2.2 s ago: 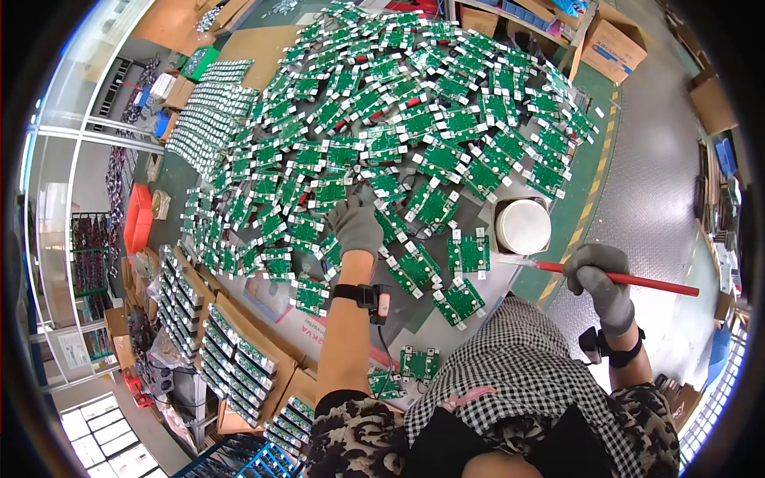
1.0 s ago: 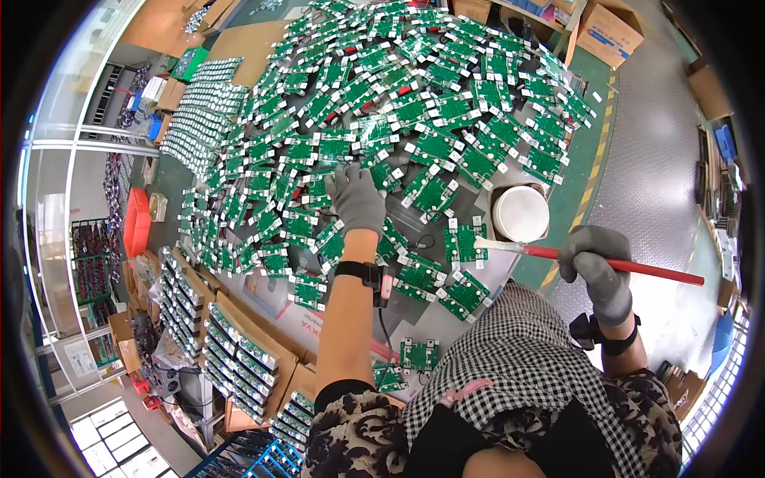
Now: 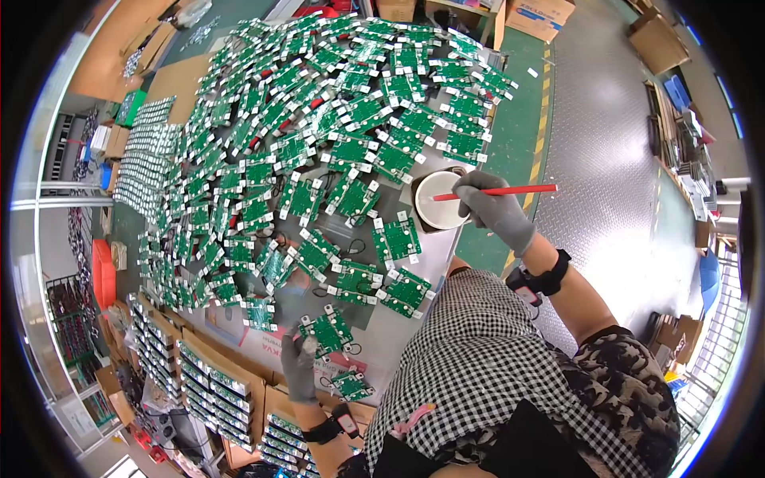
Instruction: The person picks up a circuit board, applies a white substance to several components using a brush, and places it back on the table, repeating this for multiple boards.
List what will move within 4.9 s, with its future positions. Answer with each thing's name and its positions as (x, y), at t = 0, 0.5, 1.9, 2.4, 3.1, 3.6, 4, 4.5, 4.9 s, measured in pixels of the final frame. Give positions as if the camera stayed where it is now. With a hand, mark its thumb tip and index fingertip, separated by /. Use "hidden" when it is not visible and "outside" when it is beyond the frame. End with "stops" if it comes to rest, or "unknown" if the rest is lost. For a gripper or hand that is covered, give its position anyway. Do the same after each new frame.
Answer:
red-handled brush: (493, 192) (493, 244) (496, 296) (455, 341) (459, 310) (454, 312) (450, 282) (520, 224) (508, 186)
green circuit board: (326, 331) (346, 345) (331, 368) (284, 301) (281, 310) (283, 316) (290, 331) (299, 310) (299, 310)
left hand: (315, 338)/(306, 325) (331, 319)/(334, 289) (326, 341)/(337, 316) (290, 321)/(275, 294) (279, 336)/(262, 303) (280, 342)/(265, 309) (291, 344)/(286, 331) (323, 373)/(303, 362) (343, 383)/(337, 372)
right hand: (466, 189)/(459, 193) (499, 231)/(469, 239) (465, 324)/(449, 326) (433, 335)/(410, 339) (438, 306)/(418, 307) (422, 312)/(404, 314) (427, 283)/(414, 289) (499, 217)/(484, 212) (481, 191)/(473, 195)

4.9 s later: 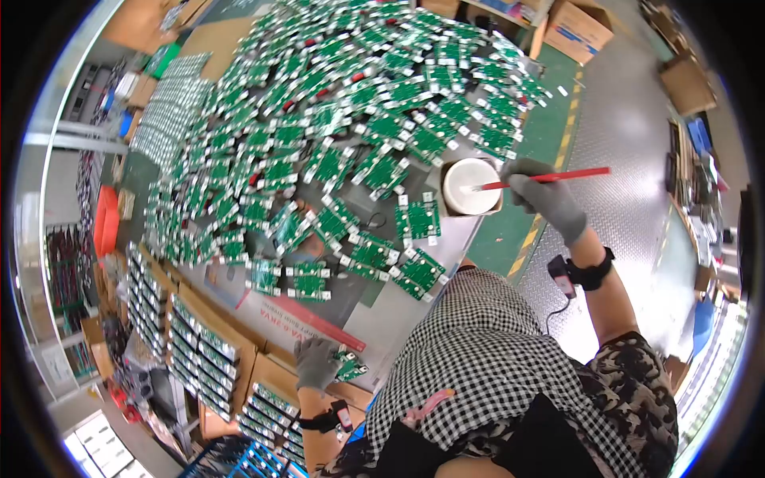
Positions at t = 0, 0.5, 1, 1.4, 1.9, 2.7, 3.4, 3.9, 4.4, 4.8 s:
red-handled brush: (540, 178) (539, 185) (537, 251) (530, 264) (522, 273) (497, 284) (503, 291) (512, 269) (559, 209) (580, 138)
green circuit board: (347, 364) (341, 303) (377, 325) (368, 333) (358, 324) (320, 245) (321, 248) (327, 250) (322, 271) (349, 300)
left hand: (339, 360)/(334, 349) (317, 309)/(307, 283) (374, 301)/(387, 272) (370, 312)/(384, 284) (356, 303)/(370, 278) (315, 270)/(298, 242) (313, 273)/(294, 245) (318, 282)/(299, 248) (310, 302)/(296, 273) (344, 316)/(335, 306)
right hand: (515, 178)/(505, 182) (530, 176)/(516, 178) (511, 268)/(497, 266) (494, 285)/(477, 279) (490, 299)/(477, 300) (481, 278)/(456, 275) (471, 284)/(454, 284) (489, 262)/(466, 263) (541, 210)/(519, 197) (564, 158)/(563, 146)

